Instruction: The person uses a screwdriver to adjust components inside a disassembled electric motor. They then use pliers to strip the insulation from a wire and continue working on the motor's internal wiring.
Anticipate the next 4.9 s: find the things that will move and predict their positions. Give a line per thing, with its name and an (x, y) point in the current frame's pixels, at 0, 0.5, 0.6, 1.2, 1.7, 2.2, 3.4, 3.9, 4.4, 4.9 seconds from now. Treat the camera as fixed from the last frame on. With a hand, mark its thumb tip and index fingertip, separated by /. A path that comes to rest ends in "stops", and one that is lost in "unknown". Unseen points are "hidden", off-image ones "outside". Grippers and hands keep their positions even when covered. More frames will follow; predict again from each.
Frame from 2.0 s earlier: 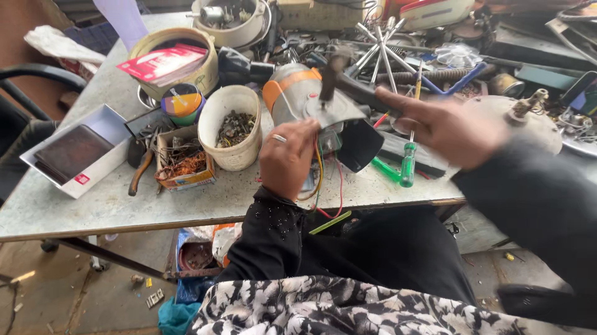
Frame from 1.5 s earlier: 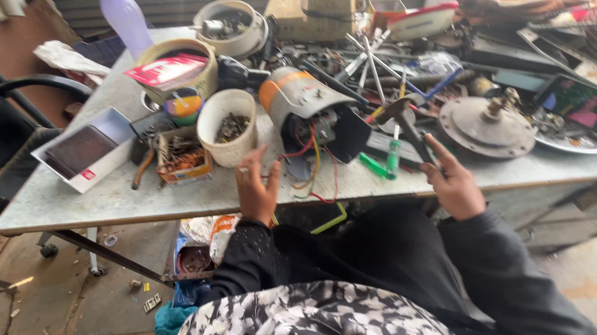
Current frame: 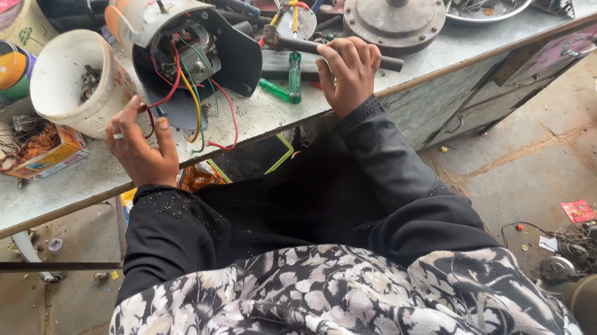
right hand: (319, 57)/(319, 46) (319, 64)/(318, 52) (319, 65)/(318, 53) (319, 67)/(319, 55) (321, 63)/(320, 55) (320, 58)/(318, 49) (327, 62)/(325, 57) (329, 65)/(324, 57) (324, 59)/(323, 53) (330, 63)/(323, 55)

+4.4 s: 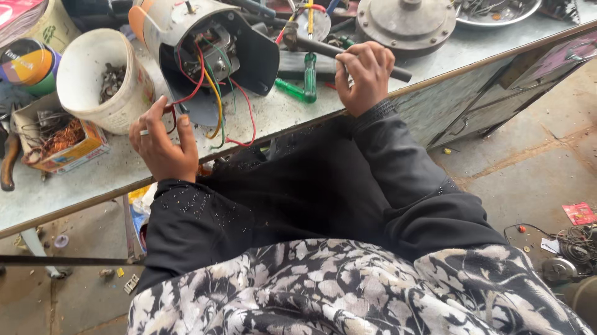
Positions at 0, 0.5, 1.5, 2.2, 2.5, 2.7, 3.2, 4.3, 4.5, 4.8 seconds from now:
left hand: (185, 115)/(164, 97) (184, 116)/(162, 98) (184, 115)/(165, 99) (182, 112)/(160, 95) (181, 114)/(159, 95) (182, 112)/(160, 94) (182, 115)/(165, 100) (233, 199)/(223, 209) (240, 231)/(237, 238) (244, 229)/(232, 240)

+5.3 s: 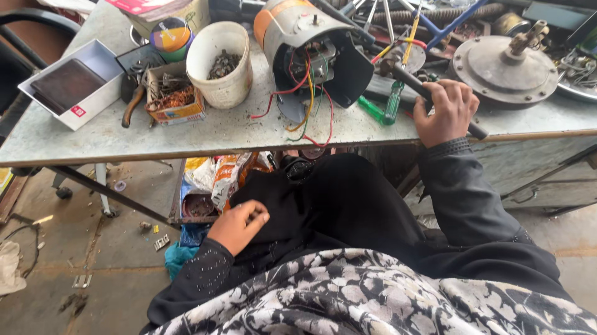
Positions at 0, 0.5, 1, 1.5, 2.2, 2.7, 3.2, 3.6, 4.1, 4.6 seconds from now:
grey and orange mixer motor housing with wires: (312, 56) (312, 56) (312, 56) (305, 40) (293, 42) (303, 45) (310, 51) (314, 53) (313, 55) (309, 55)
claw hammer with dark handle: (425, 93) (435, 103) (440, 97) (437, 32) outside outside (418, 27) (412, 29) (414, 53) (414, 53)
long screwdriver with yellow shaft and green handle: (404, 61) (404, 61) (404, 61) (404, 61) (404, 61) (404, 61) (404, 61) (404, 61) (409, 71) (444, 61)
left hand: (268, 218)/(263, 215) (278, 207)/(266, 190) (258, 168)/(254, 164) (300, 51)/(296, 31) (288, 56)/(286, 38) (291, 56)/(292, 36) (315, 53)/(300, 34) (310, 54)/(308, 30) stops
right hand: (421, 103)/(425, 90) (422, 104)/(427, 92) (417, 106)/(426, 85) (441, 72)/(447, 53) (364, 30)/outside (368, 9)/outside (414, 72)/(406, 44) (386, 64)/(384, 51) (408, 122)/(413, 95) (477, 99)/(468, 80)

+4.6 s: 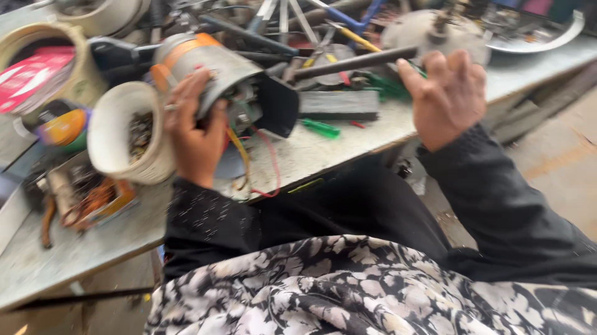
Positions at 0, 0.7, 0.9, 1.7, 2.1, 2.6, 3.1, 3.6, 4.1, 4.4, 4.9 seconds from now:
grey and orange mixer motor housing with wires: (227, 91) (224, 85) (231, 88) (238, 97) (238, 94) (236, 96) (233, 93) stops
long screwdriver with yellow shaft and green handle: (375, 50) (430, 70) (381, 145) (334, 182) (334, 181) (334, 179) (337, 179) (337, 177) (341, 181) stops
left hand: (221, 100)/(206, 71) (218, 96)/(202, 67) (224, 93)/(203, 58) (225, 96)/(210, 71) (227, 97)/(211, 72) (229, 95)/(213, 69) (230, 96)/(212, 69) (227, 94)/(209, 68) (227, 95)/(208, 67) (228, 93)/(209, 67) (236, 91)/(209, 74)
right hand: (423, 85)/(407, 67) (478, 148)/(484, 110) (438, 203)/(416, 169) (396, 213)/(371, 209) (395, 213)/(369, 209) (395, 209)/(367, 209) (397, 212)/(374, 205) (395, 217)/(374, 199) (397, 216)/(374, 210) stops

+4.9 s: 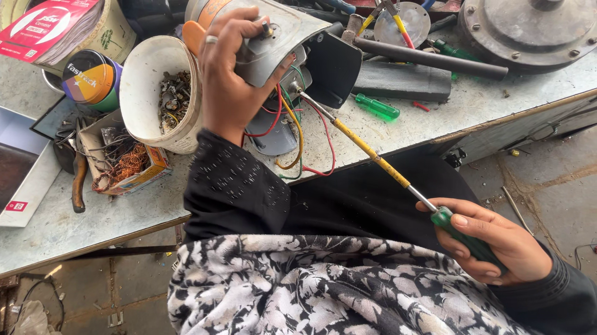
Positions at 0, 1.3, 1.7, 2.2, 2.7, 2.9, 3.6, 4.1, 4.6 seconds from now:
grey and orange mixer motor housing with wires: (280, 52) (269, 42) (278, 48) (266, 47) (285, 56) (288, 56) (295, 64) (306, 62) (312, 58)
long screwdriver with yellow shaft and green handle: (390, 170) (390, 169) (392, 163) (386, 161) (400, 195) (419, 180) (434, 66) (456, 92) (425, 164)
left hand: (292, 56)/(263, 32) (294, 55)/(262, 25) (287, 57)/(269, 20) (284, 54)/(269, 18) (298, 70)/(288, 31) (300, 69)/(289, 29) (299, 83)/(278, 42) (294, 81)/(273, 40) (302, 73)/(286, 32)
right hand: (461, 218)/(426, 208) (438, 233)/(422, 197) (464, 211)/(421, 185) (426, 224)/(412, 171) (457, 249)/(452, 196) (476, 248)/(477, 211) (472, 128)/(474, 94) (489, 171)/(488, 134) (490, 225)/(476, 185)

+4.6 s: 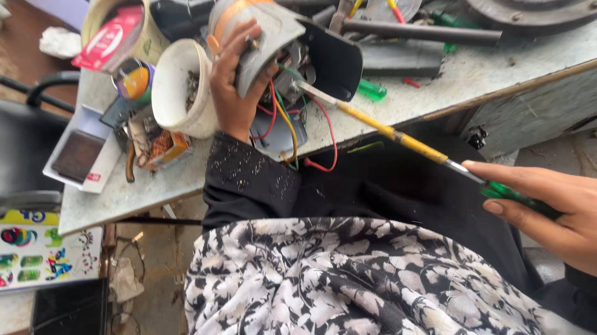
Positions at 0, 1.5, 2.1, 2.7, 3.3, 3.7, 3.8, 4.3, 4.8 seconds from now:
grey and orange mixer motor housing with wires: (285, 51) (289, 61) stops
long screwdriver with yellow shaft and green handle: (410, 143) (379, 155) (379, 152) (391, 148) (408, 126) (393, 134) stops
right hand: (480, 204)/(466, 162) (434, 207)/(411, 172) (432, 204)/(412, 171) (441, 200)/(422, 165) (449, 190)/(440, 149) (437, 189)/(424, 152) stops

